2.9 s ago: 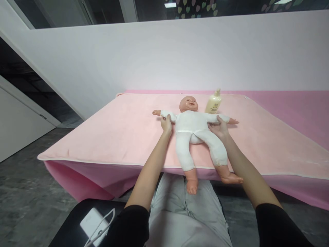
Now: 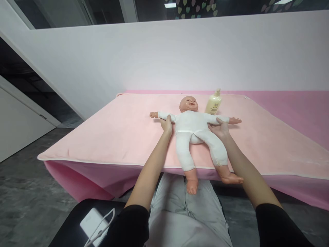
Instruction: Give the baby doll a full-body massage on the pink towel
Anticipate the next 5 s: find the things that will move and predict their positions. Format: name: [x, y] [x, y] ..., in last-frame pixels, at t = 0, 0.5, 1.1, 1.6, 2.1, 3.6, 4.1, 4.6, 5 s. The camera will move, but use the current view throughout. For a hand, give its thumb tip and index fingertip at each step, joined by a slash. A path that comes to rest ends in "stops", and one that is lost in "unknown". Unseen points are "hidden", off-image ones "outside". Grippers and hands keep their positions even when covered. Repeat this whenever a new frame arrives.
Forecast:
left hand: [169, 115]/[165, 116] [167, 115]/[160, 113] [173, 122]/[178, 114] [172, 119]/[172, 111] [172, 116]/[170, 116] stops

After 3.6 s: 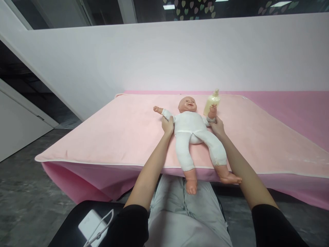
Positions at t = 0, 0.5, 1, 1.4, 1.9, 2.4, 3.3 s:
left hand: [171, 117]/[168, 116] [171, 116]/[168, 116] [171, 117]/[168, 116] [171, 117]/[169, 116] [170, 117]/[167, 115] [164, 117]/[160, 116] [165, 116]/[162, 115]
right hand: [208, 122]/[208, 117] [208, 122]/[208, 117] [208, 122]/[208, 117] [208, 122]/[208, 117] [208, 121]/[210, 116] [220, 115]/[215, 115] [221, 116]/[215, 115]

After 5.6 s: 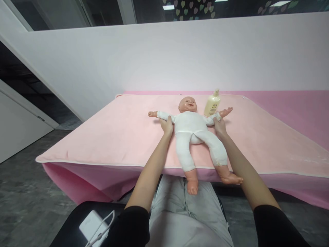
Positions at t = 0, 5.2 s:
right hand: [214, 116]/[219, 109] [228, 179]/[232, 171]

